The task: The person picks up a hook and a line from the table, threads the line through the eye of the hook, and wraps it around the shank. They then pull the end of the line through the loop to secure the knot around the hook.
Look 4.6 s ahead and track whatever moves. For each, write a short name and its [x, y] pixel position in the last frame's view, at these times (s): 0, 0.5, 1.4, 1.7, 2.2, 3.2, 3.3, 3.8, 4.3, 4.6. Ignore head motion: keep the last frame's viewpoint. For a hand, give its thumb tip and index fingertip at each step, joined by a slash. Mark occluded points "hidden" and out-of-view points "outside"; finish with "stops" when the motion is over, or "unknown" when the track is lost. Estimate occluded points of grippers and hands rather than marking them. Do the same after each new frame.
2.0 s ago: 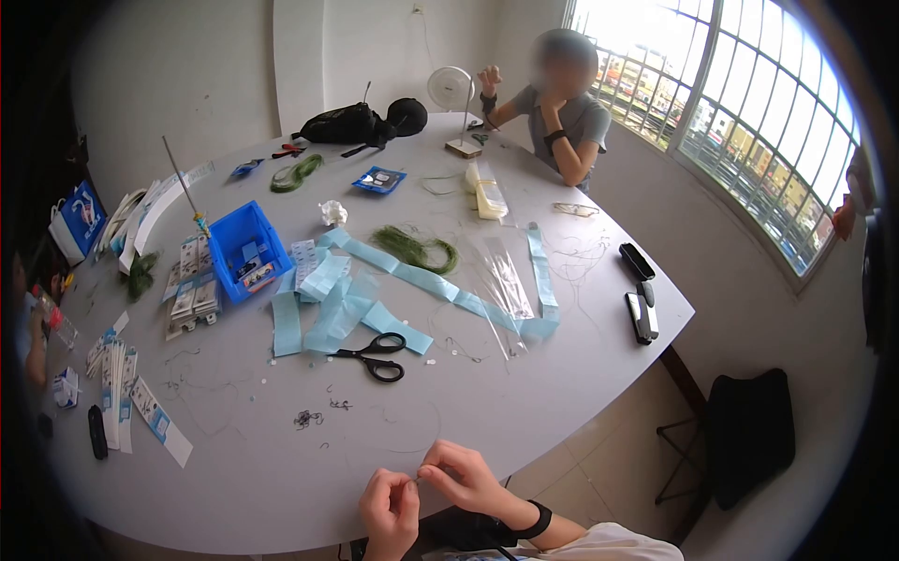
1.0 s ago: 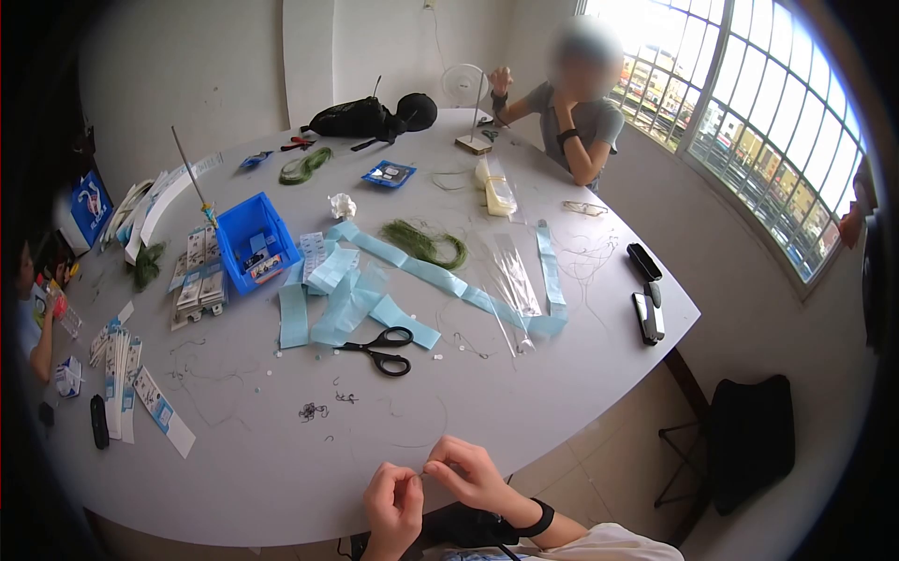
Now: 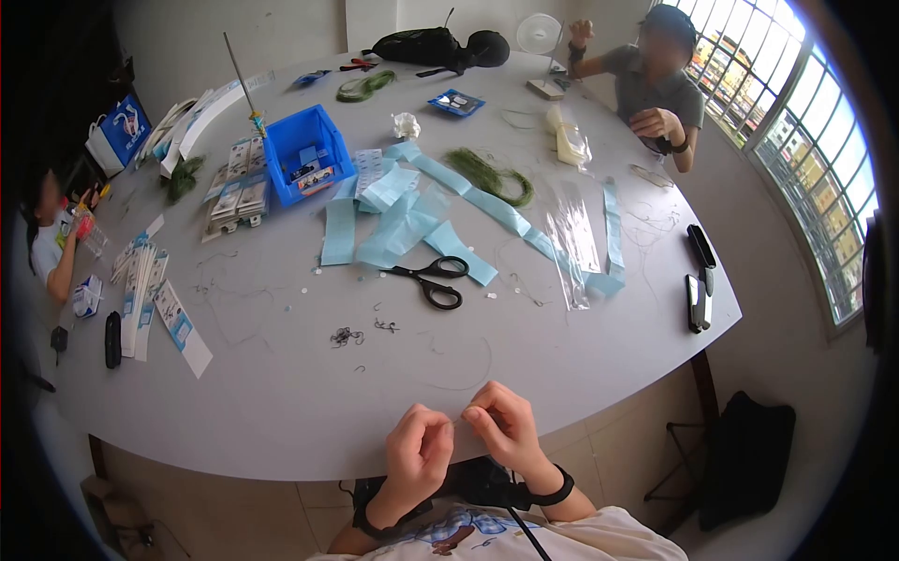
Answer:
small dark fishing hook: [457, 418] [459, 419] [456, 408] [456, 405] [453, 399] [464, 391] [472, 395] [474, 410] stops
thin green fishing line: [487, 365] [490, 364] [480, 381] [480, 383] [477, 384] [481, 381] [490, 386] [482, 408] stops
left hand: [446, 425]/[443, 430] [448, 426]/[444, 433] [447, 417]/[445, 420] [445, 414]/[443, 417] [442, 407]/[441, 410] [447, 399]/[449, 400] [453, 401]/[458, 402] [456, 415]/[460, 414] stops
right hand: [467, 412]/[471, 415] [470, 413]/[477, 417] [424, 457]/[418, 429] [443, 442]/[432, 439] [456, 444]/[442, 443] [558, 376]/[566, 354] [518, 399]/[522, 367] [496, 411]/[492, 405] stops

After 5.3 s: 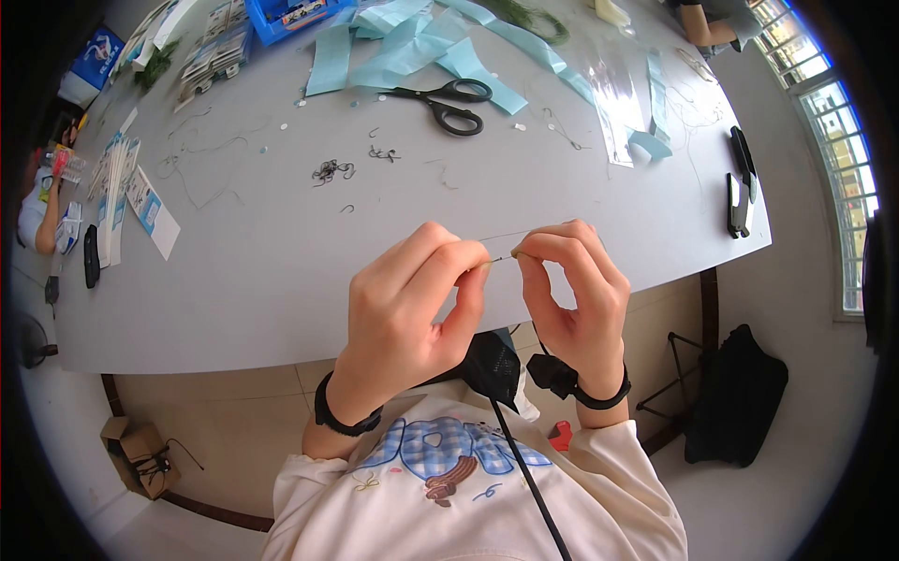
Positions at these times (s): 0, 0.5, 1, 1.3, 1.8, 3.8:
small dark fishing hook: [497, 262] [492, 265] [470, 251] [468, 244] [456, 242] [396, 242]
thin green fishing line: [508, 257] [504, 257] [503, 232] [513, 232] [502, 237] [439, 250]
right hand: [528, 268]/[528, 256] [524, 268]/[523, 254] [610, 252]/[623, 230] [620, 256]/[626, 252] [597, 256]/[608, 250] [564, 238]/[567, 235]

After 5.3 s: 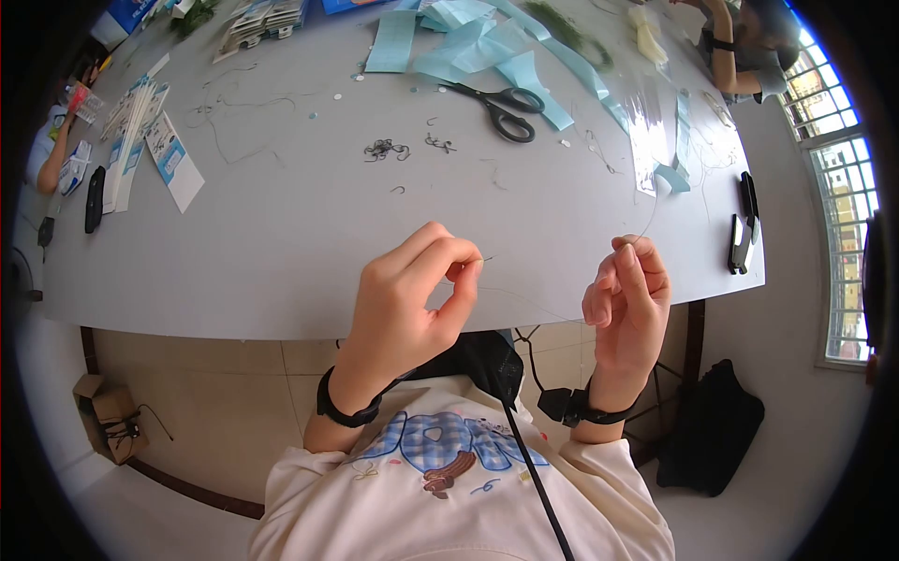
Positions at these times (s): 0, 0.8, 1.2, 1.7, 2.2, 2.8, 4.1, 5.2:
small dark fishing hook: [487, 258] [510, 293] [507, 295] [507, 294] [505, 288] [504, 280] [471, 250] [485, 272]
thin green fishing line: [597, 273] [530, 283] [510, 294] [513, 295] [512, 284] [511, 271] [511, 231] [502, 258]
left hand: [464, 263]/[467, 268] [479, 295]/[487, 298] [488, 297]/[489, 299] [488, 296]/[486, 295] [486, 298]/[483, 297] [479, 286]/[488, 285] [459, 254]/[463, 263] [463, 275]/[467, 277]
right hand: [629, 253]/[613, 250] [563, 289]/[570, 284] [553, 306]/[544, 290] [544, 300]/[552, 290] [542, 297]/[549, 296] [526, 283]/[528, 271] [507, 297]/[523, 276] [519, 261]/[517, 240]

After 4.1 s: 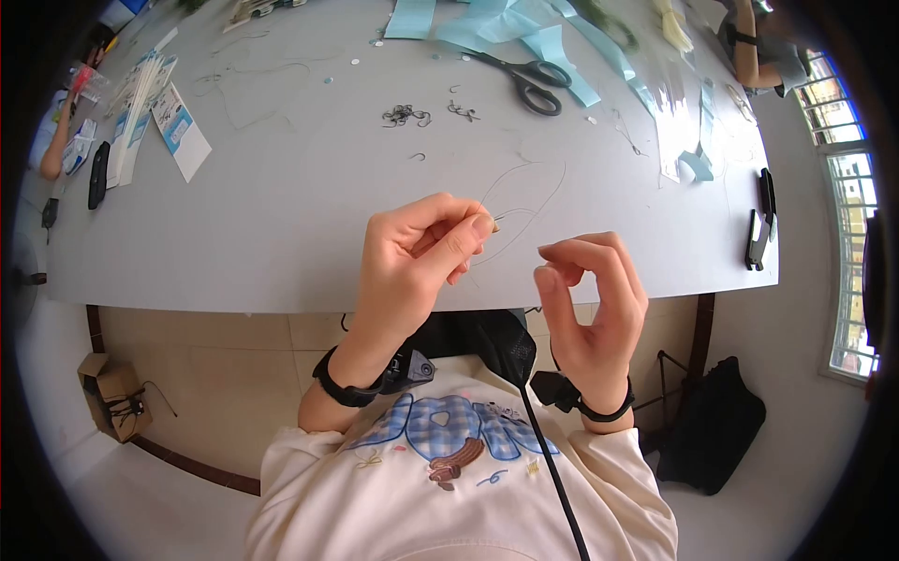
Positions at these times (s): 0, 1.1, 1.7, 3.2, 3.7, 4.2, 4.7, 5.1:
small dark fishing hook: [497, 222] [511, 246] [505, 257] [507, 250] [497, 248] [486, 240] [468, 213] [461, 220]
thin green fishing line: [541, 203] [529, 232] [546, 255] [592, 243] [585, 238] [558, 247] [577, 221] [575, 225]
left hand: [485, 225]/[488, 235] [487, 248]/[492, 251] [481, 259]/[489, 257] [488, 253]/[492, 252] [475, 253]/[483, 252] [477, 249]/[485, 250] [453, 216]/[468, 233] [445, 224]/[458, 241]
right hand: [534, 274]/[553, 252] [546, 236]/[546, 213] [569, 256]/[570, 253] [640, 242]/[642, 242] [626, 245]/[635, 225] [534, 302]/[551, 278] [474, 279]/[482, 248] [470, 284]/[480, 255]

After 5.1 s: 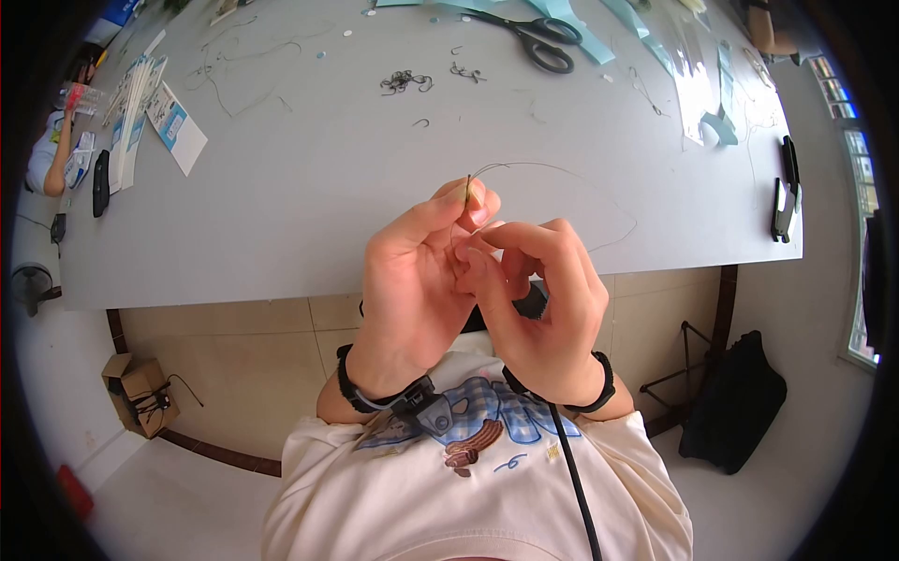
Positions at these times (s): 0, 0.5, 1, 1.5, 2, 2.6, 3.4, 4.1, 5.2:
small dark fishing hook: [468, 187] [469, 198] [470, 196] [472, 197] [468, 193] [461, 194] [480, 205] [476, 203] [472, 205]
thin green fishing line: [597, 188] [591, 181] [606, 178] [600, 175] [591, 167] [579, 167] [583, 172] [579, 173] [563, 180]
left hand: [450, 192]/[466, 211] [441, 206]/[465, 203] [451, 199]/[472, 211] [450, 200]/[472, 211] [441, 204]/[460, 206] [441, 208]/[459, 221] [455, 214]/[473, 223] [452, 213]/[469, 218] [454, 221]/[466, 222]
right hand: [483, 258]/[491, 225] [470, 249]/[480, 229] [473, 237]/[479, 221] [479, 238]/[485, 226] [474, 242]/[479, 227] [477, 245]/[485, 228] [480, 249]/[487, 234] [476, 262]/[489, 250] [484, 260]/[493, 259]

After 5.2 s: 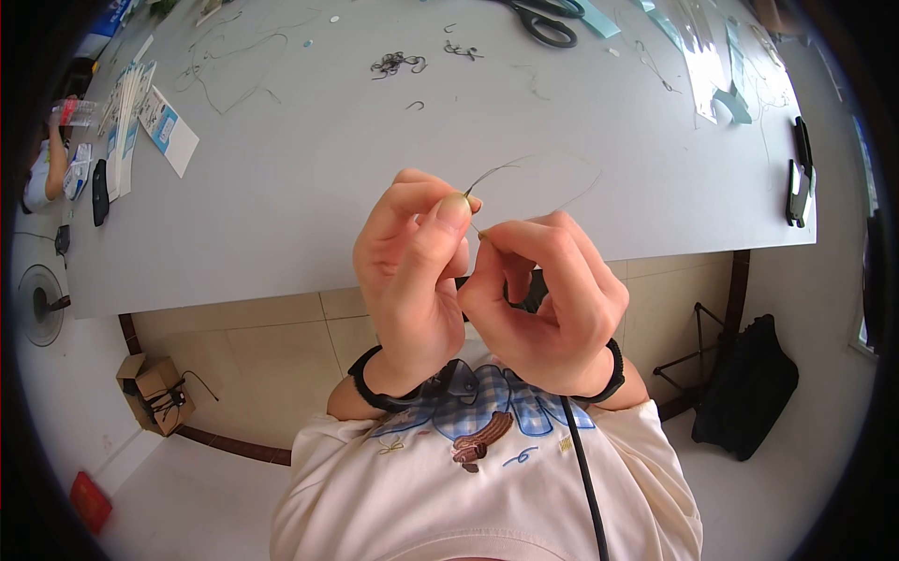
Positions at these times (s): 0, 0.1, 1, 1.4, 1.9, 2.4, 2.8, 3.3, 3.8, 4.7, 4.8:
small dark fishing hook: [468, 192] [468, 190] [519, 245] [521, 253] [530, 259] [542, 265] [549, 269] [556, 284] [551, 279] [541, 268] [544, 267]
thin green fishing line: [569, 161] [567, 159] [556, 246] [569, 248] [589, 242] [600, 240] [606, 242] [573, 281] [556, 279] [548, 267] [566, 264]
left hand: [448, 211]/[462, 211] [447, 208]/[460, 205] [490, 243]/[493, 249] [489, 249]/[496, 254] [494, 260]/[502, 266] [500, 264]/[517, 266] [513, 266]/[520, 268] [502, 278]/[527, 274] [519, 278]/[530, 274] [501, 270]/[526, 268] [503, 274]/[526, 272]
right hand: [484, 251]/[494, 251] [487, 253]/[498, 254] [579, 255]/[585, 250] [609, 250]/[614, 249] [644, 233]/[646, 234] [661, 218]/[657, 222] [670, 222]/[665, 219] [570, 294]/[578, 265] [573, 290]/[572, 275] [563, 279]/[563, 263] [564, 278]/[563, 253]

